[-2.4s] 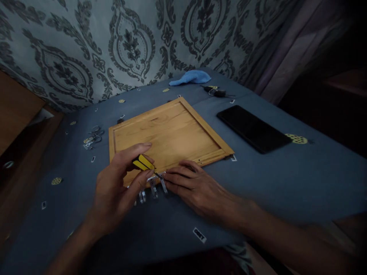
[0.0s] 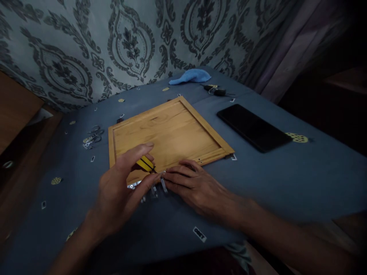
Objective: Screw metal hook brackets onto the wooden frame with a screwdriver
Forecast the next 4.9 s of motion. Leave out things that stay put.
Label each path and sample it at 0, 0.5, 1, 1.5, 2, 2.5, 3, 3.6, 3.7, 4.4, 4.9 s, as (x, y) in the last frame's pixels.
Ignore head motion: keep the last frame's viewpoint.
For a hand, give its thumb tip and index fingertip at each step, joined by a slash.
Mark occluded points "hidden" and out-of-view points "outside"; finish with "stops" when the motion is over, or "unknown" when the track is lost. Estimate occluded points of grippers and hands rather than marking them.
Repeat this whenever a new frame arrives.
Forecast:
left hand: (152, 174)/(151, 147) (147, 168)/(145, 144) (148, 171)/(150, 148) (150, 171)/(150, 148) (146, 171)/(142, 143) (150, 172)/(150, 145) (143, 170)/(138, 144) (145, 171)/(144, 146) (145, 171)/(145, 146) (143, 170)/(142, 145) (145, 171)/(148, 147)

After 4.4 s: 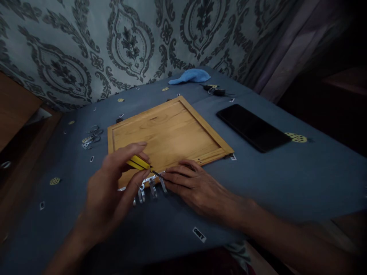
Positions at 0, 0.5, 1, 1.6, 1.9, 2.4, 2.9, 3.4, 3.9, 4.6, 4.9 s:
left hand: (142, 171)/(142, 145) (145, 171)/(148, 147) (146, 171)/(150, 149) (145, 172)/(147, 148) (144, 171)/(145, 147) (147, 170)/(148, 147) (142, 170)/(136, 144) (145, 171)/(144, 146) (146, 170)/(150, 147) (144, 172)/(143, 148) (148, 172)/(148, 146)

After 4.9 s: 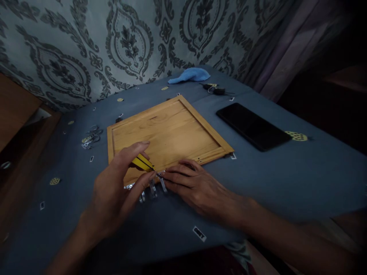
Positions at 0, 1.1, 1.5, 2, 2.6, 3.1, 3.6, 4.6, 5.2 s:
yellow and black screwdriver: (144, 163) (144, 166) (143, 164) (141, 163) (144, 164) (144, 164) (140, 163) (145, 165) (134, 161)
left hand: (147, 171)/(147, 145) (149, 171)/(150, 146) (146, 173)/(145, 144) (145, 170)/(140, 140) (146, 172)/(145, 144) (145, 172)/(147, 146) (141, 171)/(140, 144) (149, 171)/(152, 145) (140, 169)/(133, 139)

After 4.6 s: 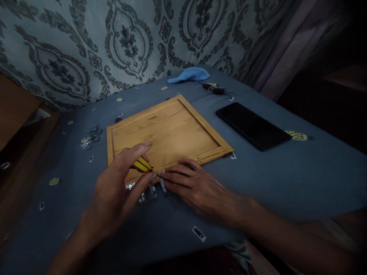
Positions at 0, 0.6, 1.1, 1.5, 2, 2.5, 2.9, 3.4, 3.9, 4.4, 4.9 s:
yellow and black screwdriver: (144, 165) (133, 161) (142, 165) (143, 165) (143, 167) (142, 166) (142, 166) (142, 165) (141, 165) (143, 165) (136, 162)
left hand: (149, 171)/(151, 145) (139, 169)/(132, 139) (145, 172)/(145, 145) (145, 174)/(145, 146) (147, 174)/(144, 148) (145, 173)/(142, 147) (146, 172)/(150, 152) unknown

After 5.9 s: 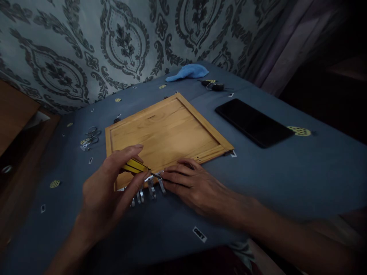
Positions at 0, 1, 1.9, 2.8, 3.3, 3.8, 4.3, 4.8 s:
yellow and black screwdriver: (138, 167) (137, 166) (143, 172) (174, 154) (169, 158) (166, 159) (151, 158) (147, 160)
left hand: (142, 172)/(139, 146) (142, 172)/(140, 149) (148, 168)/(148, 143) unknown
right hand: (171, 189)/(158, 185) (172, 188)/(158, 186) (159, 184)/(137, 163) (154, 157)/(148, 154) (151, 163)/(157, 177) (150, 164)/(156, 178) (142, 170)/(139, 166) (141, 173)/(152, 182)

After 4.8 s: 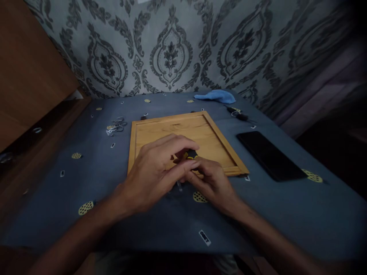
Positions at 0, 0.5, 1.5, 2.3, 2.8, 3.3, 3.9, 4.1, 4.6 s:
yellow and black screwdriver: (190, 157) (186, 157) (187, 154) (190, 156) (180, 154) (184, 157) (186, 160) (186, 157) (184, 156)
left hand: (197, 159)/(200, 153) (190, 160)/(196, 151) (190, 157)/(197, 146) (192, 157)/(204, 149) (177, 150)/(186, 136) (182, 158)/(193, 147) (193, 162)/(195, 155) (194, 161)/(194, 153) (191, 158)/(187, 151)
right hand: (179, 166)/(182, 177) (190, 182)/(175, 160) (178, 191)/(174, 169) (177, 191)/(173, 165) (177, 192)/(172, 162) (178, 192)/(172, 162) (177, 192)/(173, 167) stops

